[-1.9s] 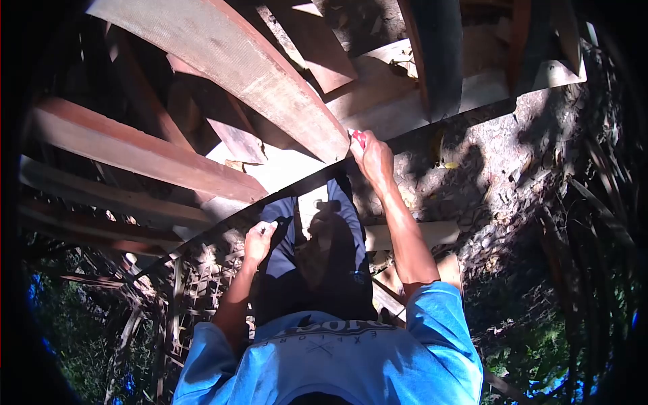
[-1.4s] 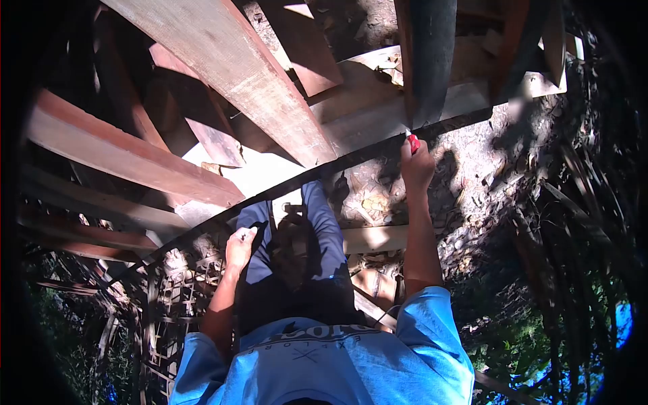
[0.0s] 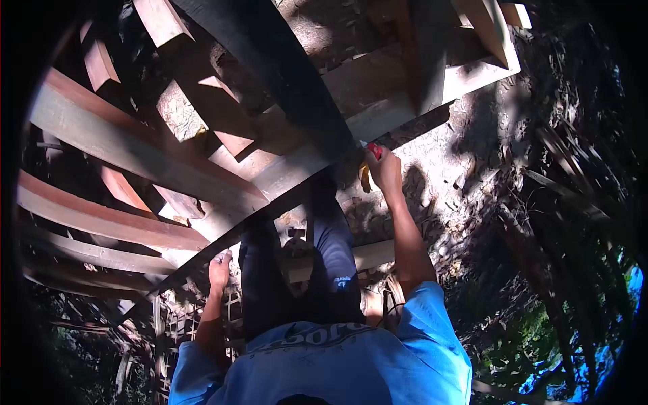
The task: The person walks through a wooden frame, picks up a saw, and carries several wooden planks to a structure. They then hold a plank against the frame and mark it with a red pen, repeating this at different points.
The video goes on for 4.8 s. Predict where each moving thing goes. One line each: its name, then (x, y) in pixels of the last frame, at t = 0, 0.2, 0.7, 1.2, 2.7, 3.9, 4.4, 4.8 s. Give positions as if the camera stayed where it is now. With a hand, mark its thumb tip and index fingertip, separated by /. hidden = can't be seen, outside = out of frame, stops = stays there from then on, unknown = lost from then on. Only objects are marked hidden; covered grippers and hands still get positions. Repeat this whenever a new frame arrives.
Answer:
small red bottle with white nozzle: (375, 151) (364, 133) (371, 152) (416, 106) (455, 99) (409, 238) (388, 284) (556, 89)
left hand: (229, 253)/(230, 262) (293, 240)/(293, 245) (277, 236)/(277, 247) (296, 236)/(294, 243) (321, 206)/(316, 220) (260, 242)/(261, 244) (226, 257)/(235, 260) outside
right hand: (369, 152)/(374, 156) (361, 135)/(365, 137) (368, 155)/(375, 151) (414, 108)/(421, 114) (459, 97)/(456, 99) (403, 246)/(403, 237) (379, 295)/(378, 277) (559, 93)/(534, 89)

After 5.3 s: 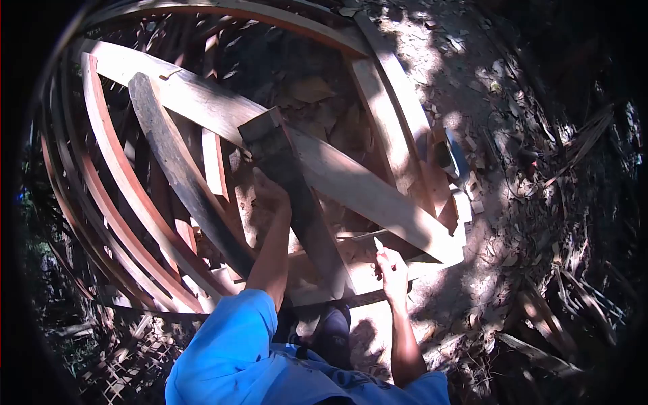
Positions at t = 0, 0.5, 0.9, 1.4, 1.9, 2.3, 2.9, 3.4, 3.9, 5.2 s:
small red bottle with white nozzle: (383, 252) (328, 190) (311, 176) (316, 176) (312, 187) (315, 205) (238, 174) (227, 154) (227, 148) (228, 144)
left hand: (261, 164)/(257, 166) (272, 164)/(255, 171) (269, 163)/(253, 170) (269, 163)/(256, 170) (269, 164)/(255, 171) (269, 163)/(256, 171) (284, 238)/(269, 211) (275, 217)/(283, 214) (274, 221)/(274, 209) (281, 230)/(274, 208)
right hand: (381, 256)/(379, 252) (322, 191)/(327, 185) (306, 180)/(315, 176) (311, 178)/(319, 172) (308, 192)/(316, 187) (308, 206)/(318, 200) (232, 179)/(240, 165) (223, 156)/(226, 147) (223, 152)/(229, 145) (224, 150)/(229, 137)

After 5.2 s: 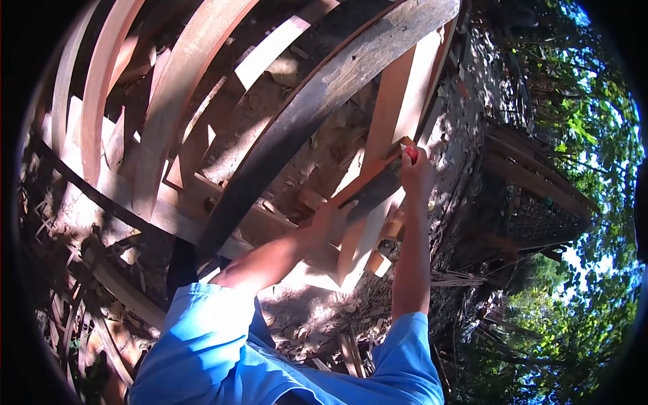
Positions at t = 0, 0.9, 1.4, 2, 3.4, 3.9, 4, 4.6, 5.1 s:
small red bottle with white nozzle: (411, 154) (400, 146) (399, 147) (397, 153) (459, 80) (444, 103) (442, 102) (462, 55) (446, 44)
left hand: (344, 221)/(352, 201) (349, 213)/(351, 203) (341, 218)/(354, 201) (347, 215)/(356, 203) (367, 89)/(379, 57) (391, 14)/(366, 16) (386, 21)/(356, 24) (403, 42)/(356, 28) (401, 40)/(357, 28)
right hand: (406, 153)/(414, 149) (401, 137)/(411, 150) (397, 137)/(408, 151) (396, 145)/(405, 156) (461, 78)/(456, 77) (446, 97)/(446, 99) (444, 96)/(444, 99) (459, 53)/(461, 55) (446, 44)/(444, 48)

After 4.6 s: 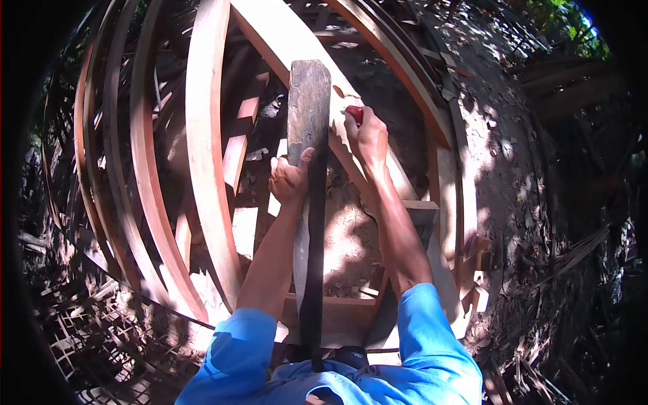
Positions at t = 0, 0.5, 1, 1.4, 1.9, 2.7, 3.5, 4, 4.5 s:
small red bottle with white nozzle: (354, 114) (340, 117) (345, 127) (310, 82) (285, 52) (289, 61) (358, 378) (242, 376) (183, 370)
left hand: (314, 151)/(285, 164) (312, 150)/(287, 163) (311, 149)/(288, 165) (307, 151)/(284, 163) (302, 151)/(285, 165) (300, 148)/(287, 163) (315, 316)/(303, 307) (209, 392)/(210, 393) (188, 379)/(187, 373)
right hand: (348, 119)/(355, 114) (337, 120)/(344, 119) (340, 130)/(348, 128) (301, 85)/(310, 80) (276, 58)/(289, 53) (275, 69)/(289, 63) (352, 380)/(353, 373) (240, 380)/(243, 373) (179, 371)/(182, 364)

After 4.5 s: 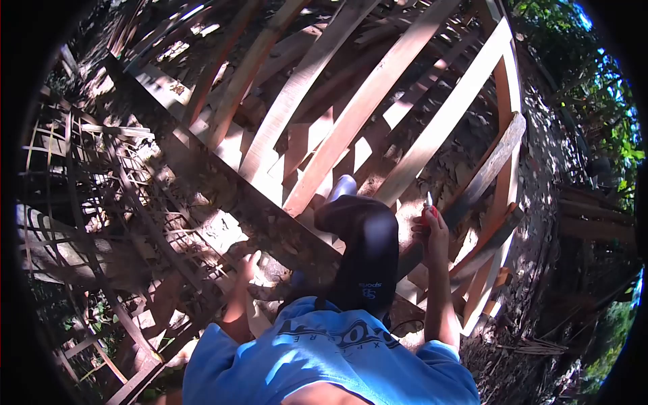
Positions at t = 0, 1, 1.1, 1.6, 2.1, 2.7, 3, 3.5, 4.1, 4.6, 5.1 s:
small red bottle with white nozzle: (432, 212) (481, 74) (482, 73) (468, 71) (493, 18) (504, 18) (519, 32) (521, 48) (513, 45) (512, 50) (505, 19)
left hand: (262, 261)/(258, 255) (278, 17)/(269, 24) outside/(205, 3) outside outside/(342, 7) outside/(459, 1) (498, 21)/(482, 22) (504, 36)/(492, 35) (486, 30)/(493, 40) (495, 33)/(497, 38) (488, 9)/(476, 7)
right hand: (429, 211)/(423, 208) (478, 68)/(475, 72) (481, 67)/(479, 71) (465, 65)/(463, 69) (489, 13)/(488, 20) (498, 13)/(500, 20) (514, 27)/(515, 34) (520, 44)/(520, 50) (512, 43)/(513, 48) (511, 47)/(512, 52) (503, 16)/(505, 21)

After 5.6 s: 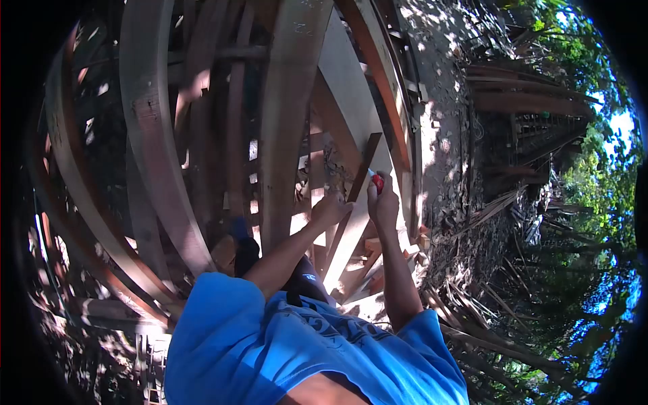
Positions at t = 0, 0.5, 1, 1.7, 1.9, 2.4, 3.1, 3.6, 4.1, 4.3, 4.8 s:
small red bottle with white nozzle: (378, 182) (368, 166) (368, 169) (357, 81) (363, 72) (334, 40) (337, 40) (348, 28) outside outside outside
left hand: (354, 207)/(341, 204) (362, 192)/(352, 187) (364, 195)/(353, 193) (283, 65)/(252, 74) (306, 66)/(267, 52) (297, 73)/(262, 65) (296, 65)/(267, 54) (302, 71)/(262, 79) (276, 66)/(252, 73) (267, 70)/(240, 69) (280, 87)/(248, 74)
right hand: (373, 185)/(380, 174) (363, 164)/(368, 154) (364, 171)/(367, 163) (354, 78)/(359, 68) (362, 69)/(363, 62) (330, 44)/(337, 41) (328, 48)/(339, 43) (343, 29)/(348, 23) outside outside outside

